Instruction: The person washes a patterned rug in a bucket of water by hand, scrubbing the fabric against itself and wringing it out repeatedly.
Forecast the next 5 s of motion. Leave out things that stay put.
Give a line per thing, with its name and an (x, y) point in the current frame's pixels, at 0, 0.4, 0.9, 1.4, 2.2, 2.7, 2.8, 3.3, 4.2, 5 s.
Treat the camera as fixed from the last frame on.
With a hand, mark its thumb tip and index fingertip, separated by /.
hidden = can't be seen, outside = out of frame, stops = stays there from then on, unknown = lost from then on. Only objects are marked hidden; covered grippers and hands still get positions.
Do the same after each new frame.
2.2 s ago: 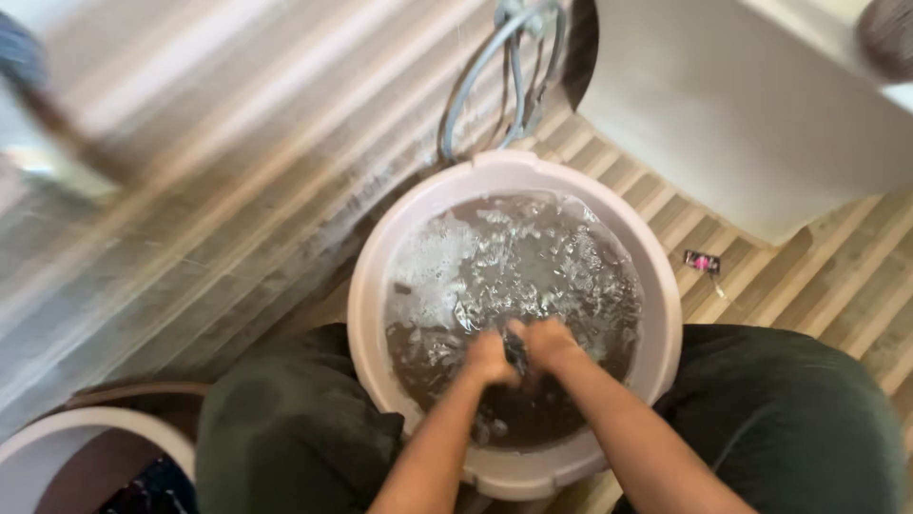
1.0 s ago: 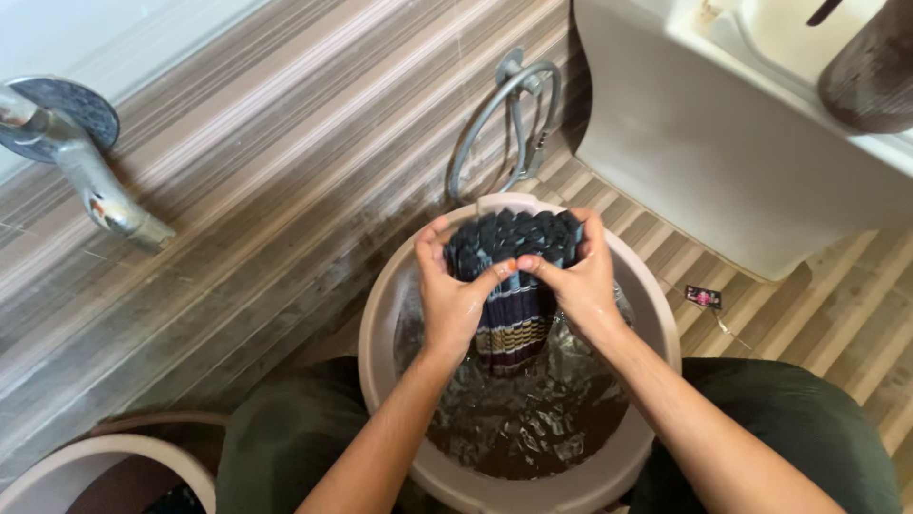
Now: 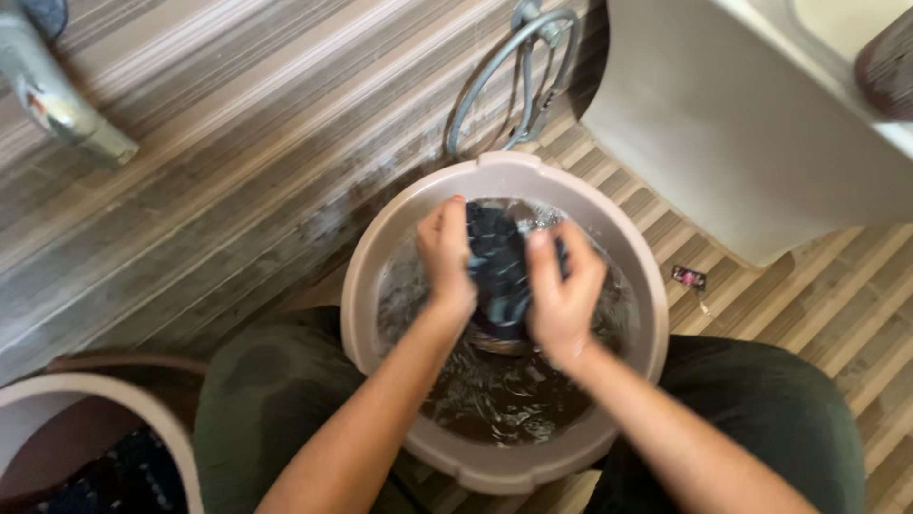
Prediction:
dark striped patterned woven rug: (501, 274) (501, 282) (505, 282) (496, 266) (577, 200) (551, 233) (530, 241) (506, 266) (544, 334) (503, 315)
left hand: (458, 200)/(473, 222) (454, 210)/(472, 229) (448, 197)/(467, 219) (430, 185)/(449, 186) (518, 290)/(517, 215) (519, 243)/(504, 205) (488, 210)/(494, 185) (445, 186)/(465, 178) (510, 260)/(509, 272) (492, 277)/(435, 271)
right hand: (541, 237)/(537, 247) (545, 235)/(545, 253) (553, 195)/(541, 177) (503, 291)/(527, 157) (644, 180)/(659, 116) (681, 224)/(624, 125) (622, 264)/(587, 158) (528, 288)/(540, 216) (552, 253)/(543, 262) (508, 292)/(525, 248)

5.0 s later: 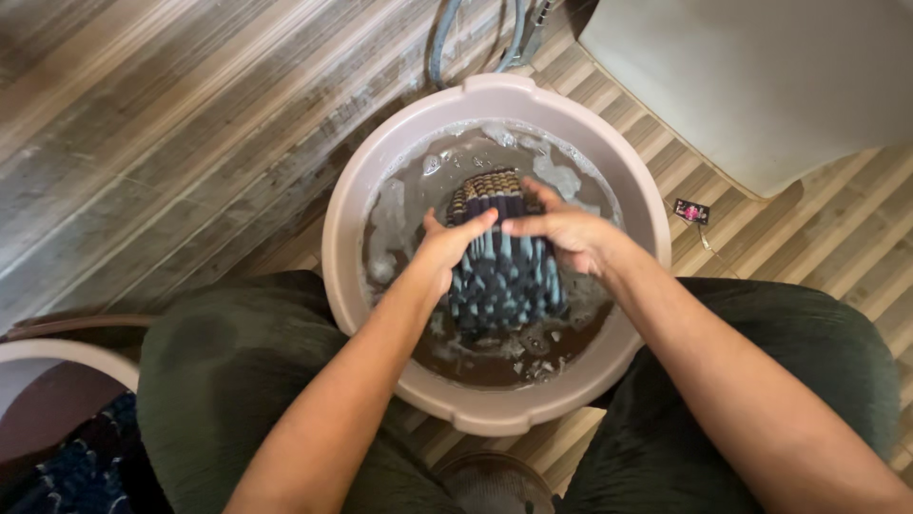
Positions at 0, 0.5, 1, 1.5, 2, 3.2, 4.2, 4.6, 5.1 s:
dark striped patterned woven rug: (502, 257) (499, 258) (488, 245) hidden hidden (497, 257) (521, 212) (546, 194) (543, 190)
left hand: (489, 217)/(429, 215) (501, 250)/(438, 243) (501, 263)/(446, 202) (477, 283)/(435, 247) (484, 290)/(451, 268) (480, 193)/(487, 205) (434, 125)/(462, 154) (545, 186)/(529, 107) (528, 210)/(505, 132)
right hand: (507, 231)/(524, 185) (505, 249)/(521, 202) (484, 211)/(527, 179) (456, 236)/(489, 201) (473, 233)/(502, 203) (589, 260)/(572, 195) (545, 187)/(558, 146) (570, 162)/(585, 112) (566, 234)/(560, 166)

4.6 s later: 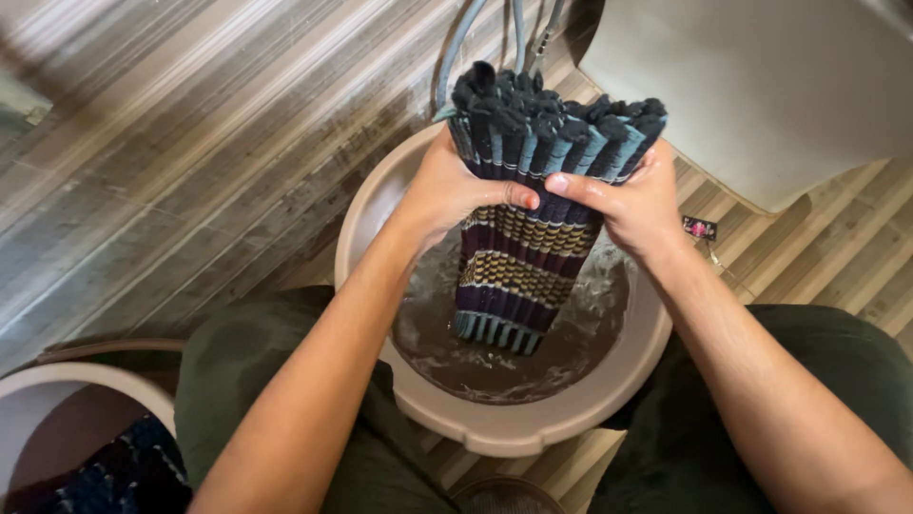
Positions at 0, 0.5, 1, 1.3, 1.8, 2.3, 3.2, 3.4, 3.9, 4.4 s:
dark striped patterned woven rug: (534, 211) (530, 208) (517, 274) (511, 299) (502, 294) hidden hidden hidden hidden (517, 270)
left hand: (532, 204)/(516, 131) (517, 227)/(493, 155) (514, 275)/(500, 247) (504, 285)/(487, 268) (496, 294)/(477, 307) (495, 287)/(482, 300) (504, 298)/(492, 306) (498, 298)/(487, 306) (484, 305)/(471, 307) (512, 239)/(478, 229)
right hand: (553, 181)/(566, 135) (552, 249)/(543, 185) (525, 270)/(521, 247) (512, 274)/(510, 273) (499, 282)/(506, 290) (498, 295)/(510, 299) (499, 301)/(515, 298) (498, 298)/(516, 295) (504, 286)/(528, 278) (530, 238)/(568, 212)

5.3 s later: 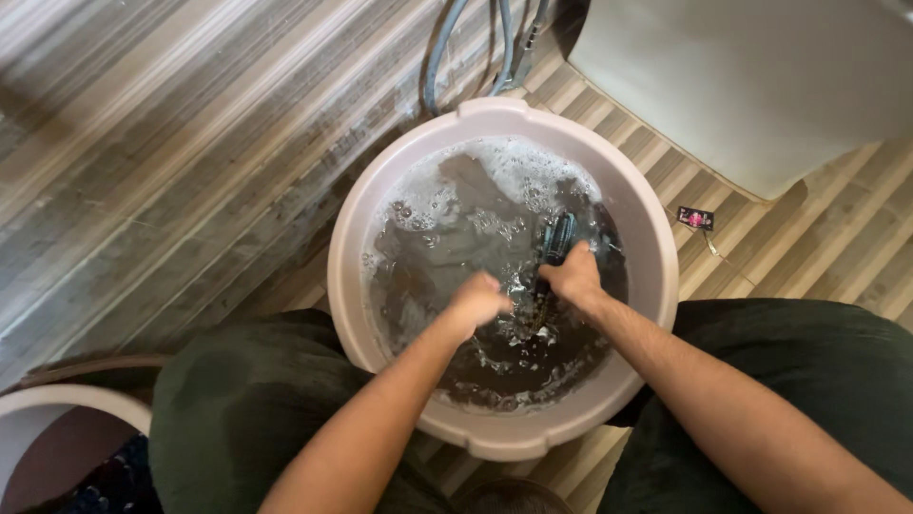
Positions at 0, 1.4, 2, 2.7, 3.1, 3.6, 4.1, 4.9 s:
dark striped patterned woven rug: (551, 260) (543, 238) (532, 252) (529, 262) (532, 261) (532, 263) (527, 260) (527, 244)
left hand: (511, 291)/(499, 277) (521, 294)/(509, 267) (528, 290)/(507, 266) (539, 283)/(528, 250) (530, 296)/(525, 261) (534, 350)/(532, 325) (503, 321)/(507, 312) (477, 302)/(477, 290)
right hand: (541, 270)/(573, 257) (560, 199)/(557, 179) (558, 168)/(564, 144) (601, 177)/(594, 166) (569, 270)/(569, 255) (591, 321)/(580, 303) (548, 293)/(536, 288) (503, 272)/(467, 261)

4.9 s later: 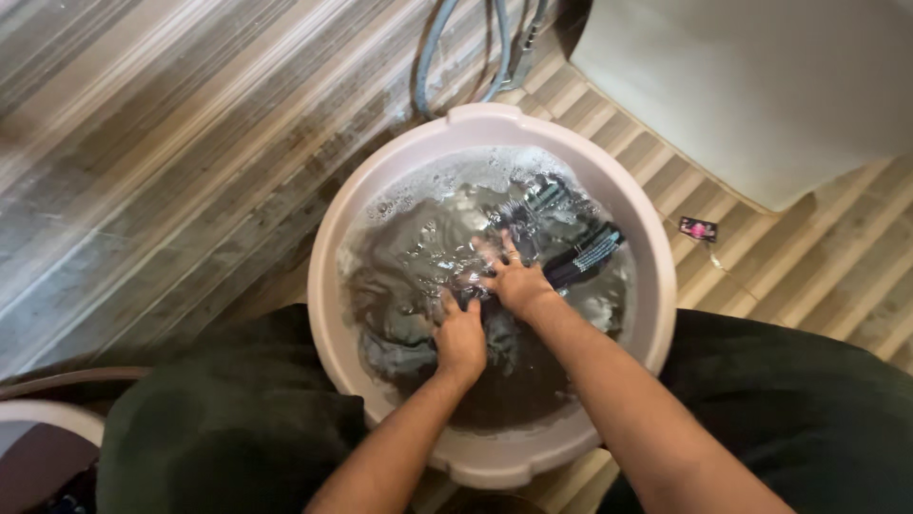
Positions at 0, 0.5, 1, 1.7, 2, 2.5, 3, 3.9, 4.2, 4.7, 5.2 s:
dark striped patterned woven rug: (525, 260) hidden hidden (489, 275) (488, 267) (482, 265) (472, 276) (474, 268) (496, 239) (514, 131) (506, 104)
left hand: (471, 319)/(471, 306) (487, 298)/(479, 284) (445, 305)/(445, 299) (404, 236)/(407, 240) (378, 207)/(390, 168) (415, 299)/(441, 258) (436, 266)/(432, 263) (443, 251)/(446, 232) (436, 194)/(451, 180) outside outside
right hand: (499, 289)/(462, 275) (500, 288)/(484, 274) (534, 304)/(530, 294) (585, 238)/(545, 220) (593, 214)/(553, 178) (522, 281)/(475, 253) (507, 288)/(502, 262) (532, 322)/(535, 279) (577, 268)/(555, 237) outside outside

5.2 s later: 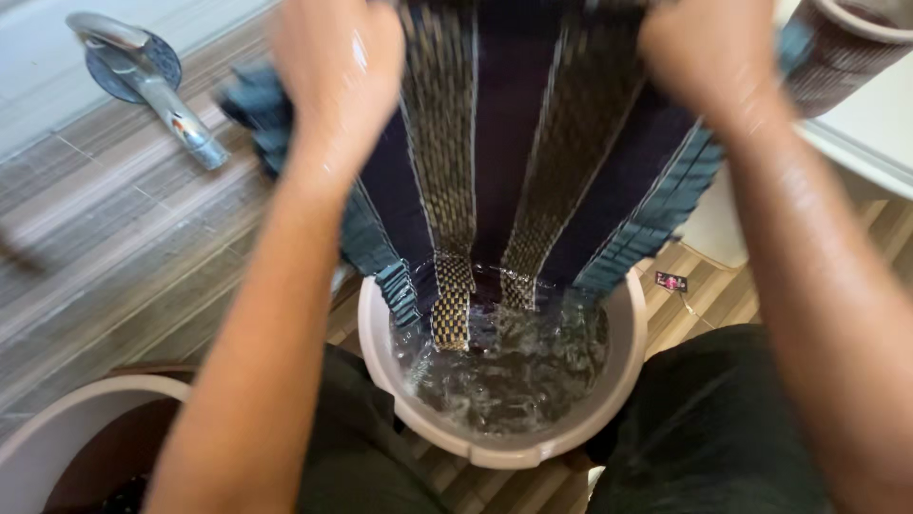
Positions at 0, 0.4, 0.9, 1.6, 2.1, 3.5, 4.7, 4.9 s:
dark striped patterned woven rug: (499, 157) (493, 276) (489, 285) (497, 291) (504, 296) (512, 160) hidden hidden
left hand: (390, 17)/outside (440, 256)/(447, 232) (439, 312)/(451, 290) (445, 320)/(451, 310) (449, 279)/(457, 272) (423, 37)/(431, 18) (445, 335)/(452, 338) (442, 355)/(447, 356)
right hand: (671, 36)/outside (548, 265)/(535, 242) (523, 323)/(512, 282) (527, 332)/(523, 322) (567, 287)/(554, 286) (643, 14)/(606, 3) (517, 352)/(519, 323) (522, 345)/(525, 322)

